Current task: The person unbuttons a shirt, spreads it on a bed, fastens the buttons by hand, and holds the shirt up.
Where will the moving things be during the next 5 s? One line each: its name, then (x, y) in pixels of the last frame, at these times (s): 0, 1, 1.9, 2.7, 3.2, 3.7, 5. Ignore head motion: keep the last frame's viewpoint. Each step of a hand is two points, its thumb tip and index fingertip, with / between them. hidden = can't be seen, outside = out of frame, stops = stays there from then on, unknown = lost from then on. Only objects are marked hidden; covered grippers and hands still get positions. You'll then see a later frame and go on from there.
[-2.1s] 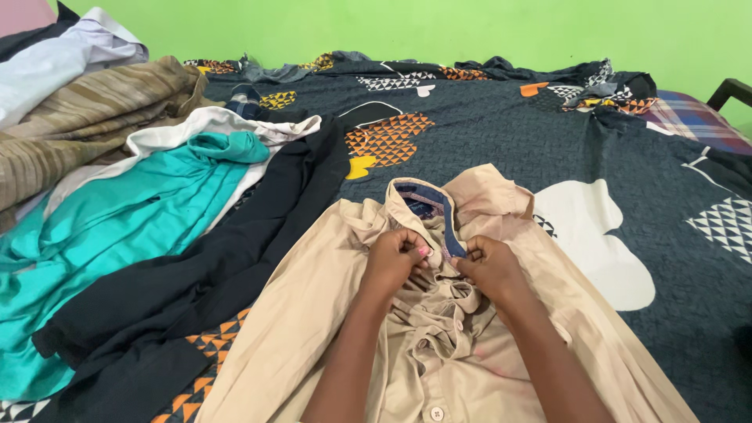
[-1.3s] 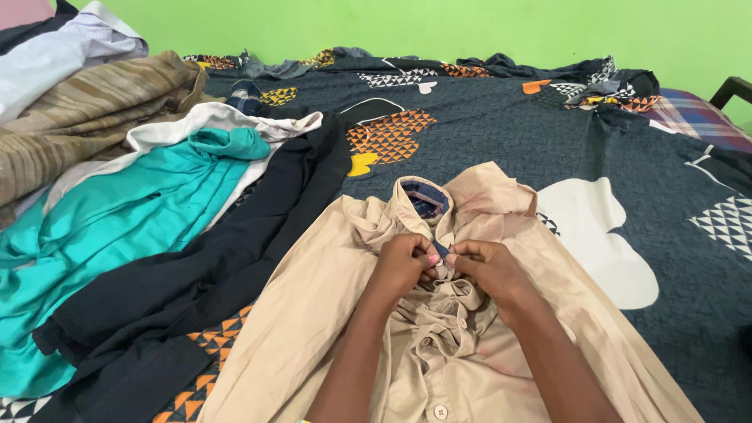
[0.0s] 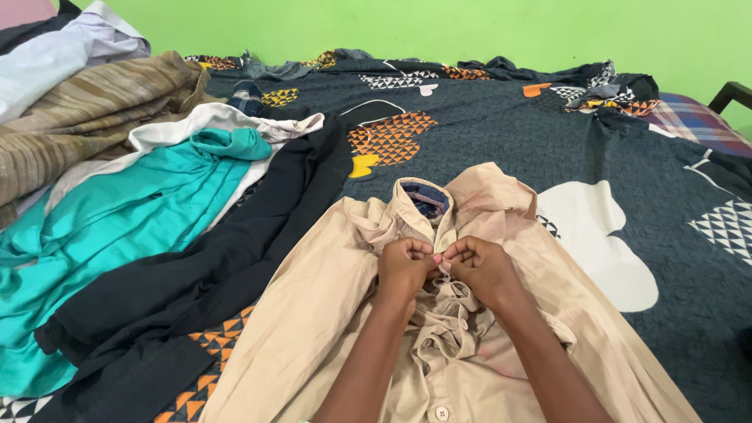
beige button-up shirt: (445, 316) (444, 316) (443, 314) (445, 319) (447, 323) (447, 321) (433, 171)
left hand: (441, 257)/(433, 251) (442, 263)/(418, 225) (444, 257)/(438, 260) (439, 277)/(430, 274) (442, 301)/(441, 299) (425, 248)/(403, 202) outside
right hand: (444, 265)/(445, 260) (454, 259)/(449, 262) (454, 259)/(448, 262) (466, 250)/(462, 253) (487, 233)/(477, 215) (476, 249)/(474, 211) (562, 19)/outside

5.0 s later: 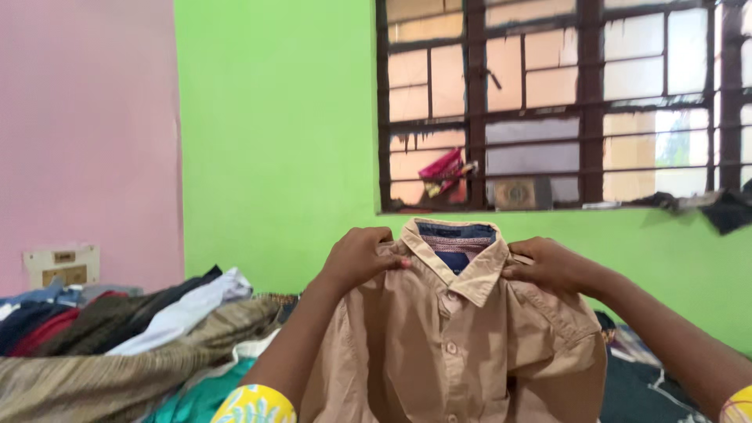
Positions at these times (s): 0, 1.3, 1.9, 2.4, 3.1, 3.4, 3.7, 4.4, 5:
beige button-up shirt: (452, 347) (444, 283) (452, 295) (454, 284) (454, 288) (448, 287) (439, 287) (448, 296) (438, 296)
left hand: (409, 267)/(381, 253) (309, 135)/(320, 131) (351, 179)/(352, 165) (364, 166)/(362, 166) (402, 190)/(381, 177) (389, 165)/(373, 179) (374, 173)/(364, 179) (380, 204)/(369, 195) (351, 180)/(342, 181)
right hand: (504, 273)/(498, 259) (561, 139)/(557, 151) (559, 146)/(553, 153) (539, 173)/(532, 158) (518, 159)/(514, 170) (502, 157)/(500, 176) (505, 191)/(501, 202) (501, 178)/(495, 191) (511, 204)/(520, 215)

